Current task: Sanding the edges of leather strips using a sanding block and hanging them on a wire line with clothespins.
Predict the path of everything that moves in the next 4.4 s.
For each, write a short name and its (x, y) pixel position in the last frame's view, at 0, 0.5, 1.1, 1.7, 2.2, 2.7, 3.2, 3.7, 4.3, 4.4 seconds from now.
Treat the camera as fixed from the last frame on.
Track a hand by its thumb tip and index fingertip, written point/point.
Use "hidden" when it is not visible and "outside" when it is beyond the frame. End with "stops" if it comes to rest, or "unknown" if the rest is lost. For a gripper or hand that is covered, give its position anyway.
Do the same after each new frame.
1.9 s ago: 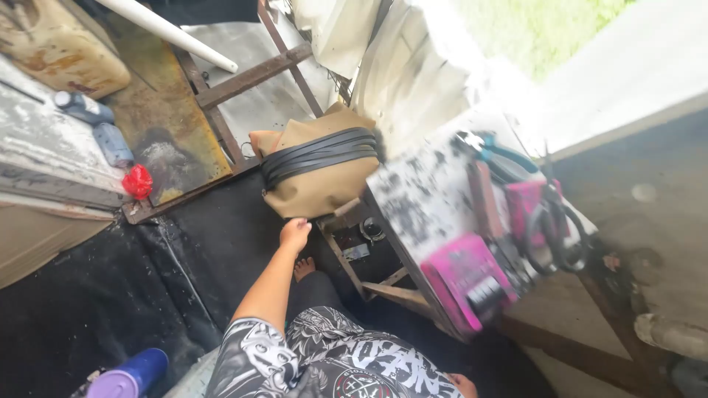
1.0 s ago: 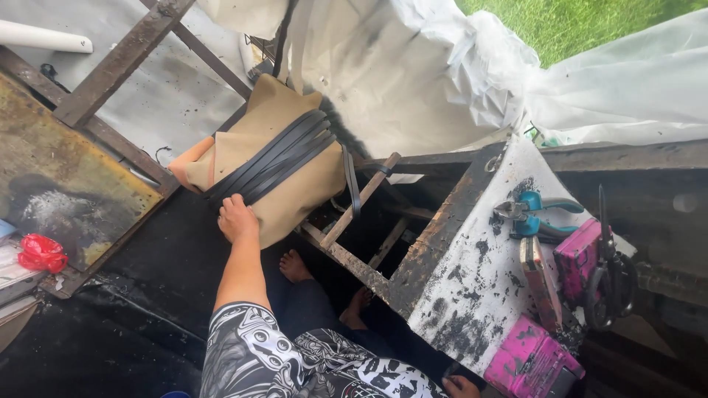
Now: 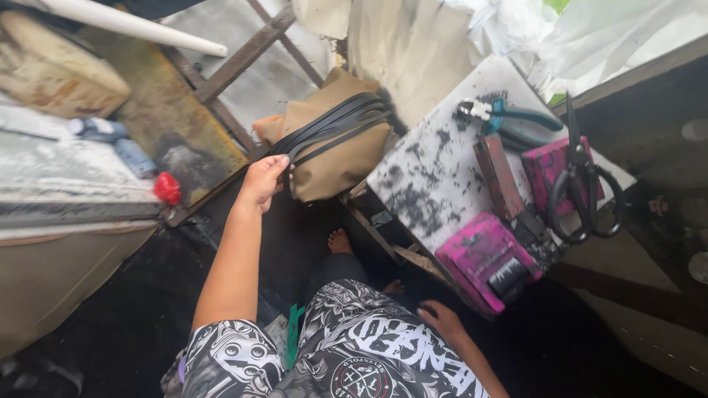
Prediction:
long black leather strip: (310, 134) (327, 250) (331, 233) (336, 242) (345, 245) (348, 247) (353, 249) (416, 319) (465, 343) (474, 341)
left hand: (286, 158)/(291, 159) (318, 250)/(325, 239) (303, 199)/(314, 184) (273, 184)/(280, 166) (265, 177)/(269, 158) (262, 176)/(266, 159) (273, 182)/(278, 166) (281, 209)/(272, 190) (430, 333)/(440, 326) (428, 321)/(436, 316)
right hand: (419, 312)/(420, 305) (372, 338)/(364, 306) (420, 367)/(411, 342) (468, 389)/(465, 373) (485, 386)/(485, 377) (484, 385)/(485, 379) (480, 386)/(481, 380) (477, 392)/(483, 382) (540, 390)/(547, 384) outside/(580, 394)

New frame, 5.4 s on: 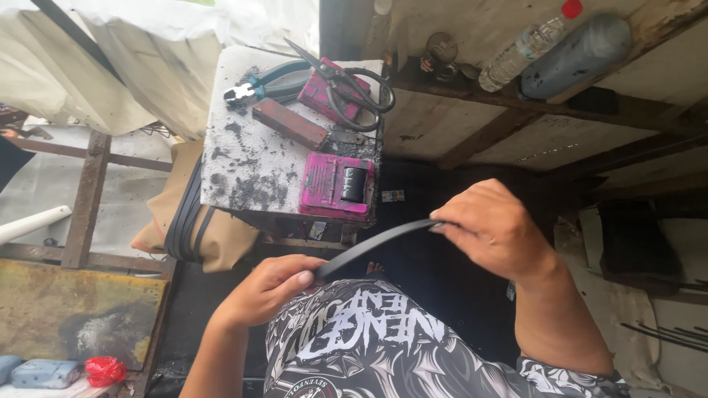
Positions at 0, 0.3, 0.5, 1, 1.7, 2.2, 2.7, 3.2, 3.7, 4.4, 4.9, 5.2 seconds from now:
long black leather strip: (360, 249) (355, 267) (320, 261) (286, 279) (280, 276) (273, 311) (268, 330) (277, 352) (285, 340) (281, 314) (286, 311) (298, 298)
reddish-brown sanding block: (290, 124) (290, 124) (290, 124) (285, 110) (336, 154) (297, 253) (273, 260) (266, 322) (283, 292) (339, 215) (291, 286) (271, 240)
left hand: (309, 275)/(328, 270) (342, 277)/(350, 260) (314, 275)/(318, 264) (272, 267)/(266, 240) (269, 265)/(260, 236) (262, 301)/(251, 265) (257, 311)/(249, 273) (273, 317)/(271, 277) (282, 317)/(282, 279) (275, 300)/(269, 259) (284, 302)/(282, 262) (292, 295)/(285, 272)
right hand: (432, 229)/(435, 219) (374, 258)/(365, 250) (356, 168)/(351, 152) (304, 124)/(297, 106) (352, 160)/(337, 127) (317, 234)/(289, 241) (289, 285)/(278, 241) (296, 334)/(284, 313) (310, 308)/(298, 285) (349, 245)/(364, 193) (313, 320)/(283, 259) (294, 272)/(278, 215)

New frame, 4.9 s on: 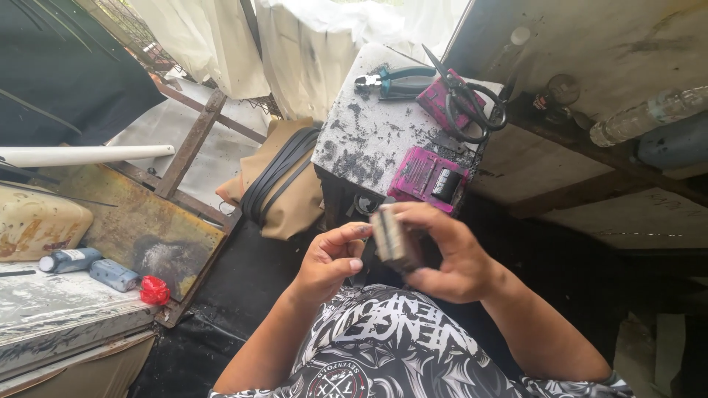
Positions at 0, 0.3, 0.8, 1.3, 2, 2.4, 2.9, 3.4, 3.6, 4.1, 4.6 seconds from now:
long black leather strip: (360, 273) (374, 265) (347, 269) (351, 284) (352, 292) (346, 250) (341, 255) (337, 253) (340, 252) (374, 245) (396, 235)
reddish-brown sanding block: (396, 238) (390, 195) (433, 117) (357, 263) (401, 221) (474, 151) (518, 120) (427, 106) (395, 115) (396, 123) (396, 123)
left hand: (361, 264)/(369, 229) (370, 260)/(369, 239) (341, 257)/(347, 224) (340, 254)/(350, 217) (352, 274)/(357, 230) (334, 281)/(340, 236) (332, 270)/(339, 228) (328, 268)/(335, 228) (329, 271)/(337, 232) (350, 271)/(364, 247) (383, 249)/(387, 231)
right hand: (402, 276)/(392, 215) (396, 230)/(399, 178) (420, 161)/(448, 107) (370, 281)/(364, 253) (405, 245)/(408, 214) (462, 179)/(489, 143) (547, 125)/(508, 125) (427, 129)/(435, 96) (397, 132)/(402, 107) (457, 170)/(436, 160) (507, 202)/(476, 173)

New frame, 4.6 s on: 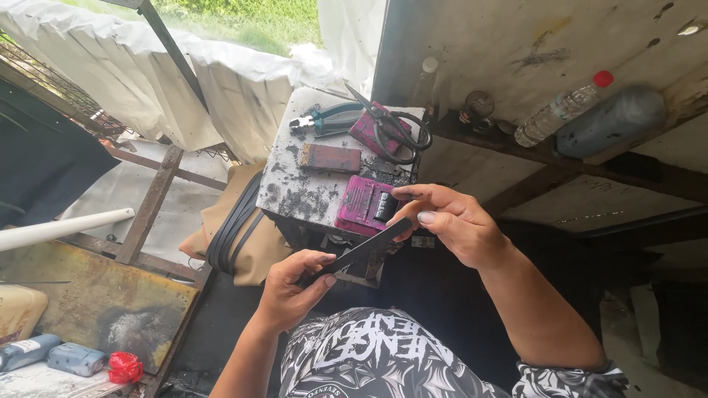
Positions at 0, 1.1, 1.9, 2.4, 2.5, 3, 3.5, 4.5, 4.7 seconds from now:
long black leather strip: (337, 263) (345, 243) (273, 187) (303, 143) (306, 149) (312, 159) (291, 156) (244, 152) (248, 168)
left hand: (332, 278)/(333, 260) (312, 274)/(319, 263) (246, 198)/(244, 186) (278, 148)/(282, 143) (289, 150)/(292, 145) (297, 160)/(296, 154) (276, 156)/(274, 152) (214, 159)/(209, 152) (228, 176)/(231, 168)
right hand: (426, 215)/(397, 193) (454, 130)/(444, 118) (451, 197)/(437, 182) (410, 195)/(408, 185) (406, 197)/(405, 187) (389, 199)/(391, 197) (386, 197)/(385, 196) (385, 198)/(377, 195) (382, 200)/(377, 202)

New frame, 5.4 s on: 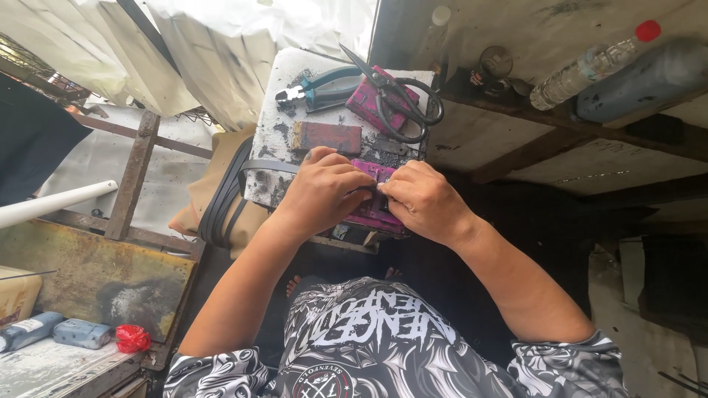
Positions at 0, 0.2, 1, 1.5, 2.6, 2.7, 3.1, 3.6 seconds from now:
long black leather strip: (277, 166) (278, 165) (281, 166) (287, 166) (389, 191) (389, 192) (401, 195) (431, 203)
right hand: (388, 192)/(386, 197) (391, 192)/(388, 198) (407, 191)/(403, 198) (430, 195)/(425, 202) (504, 211)/(505, 217) (514, 213)/(513, 218) (553, 224)/(549, 225) (589, 236)/(586, 233)

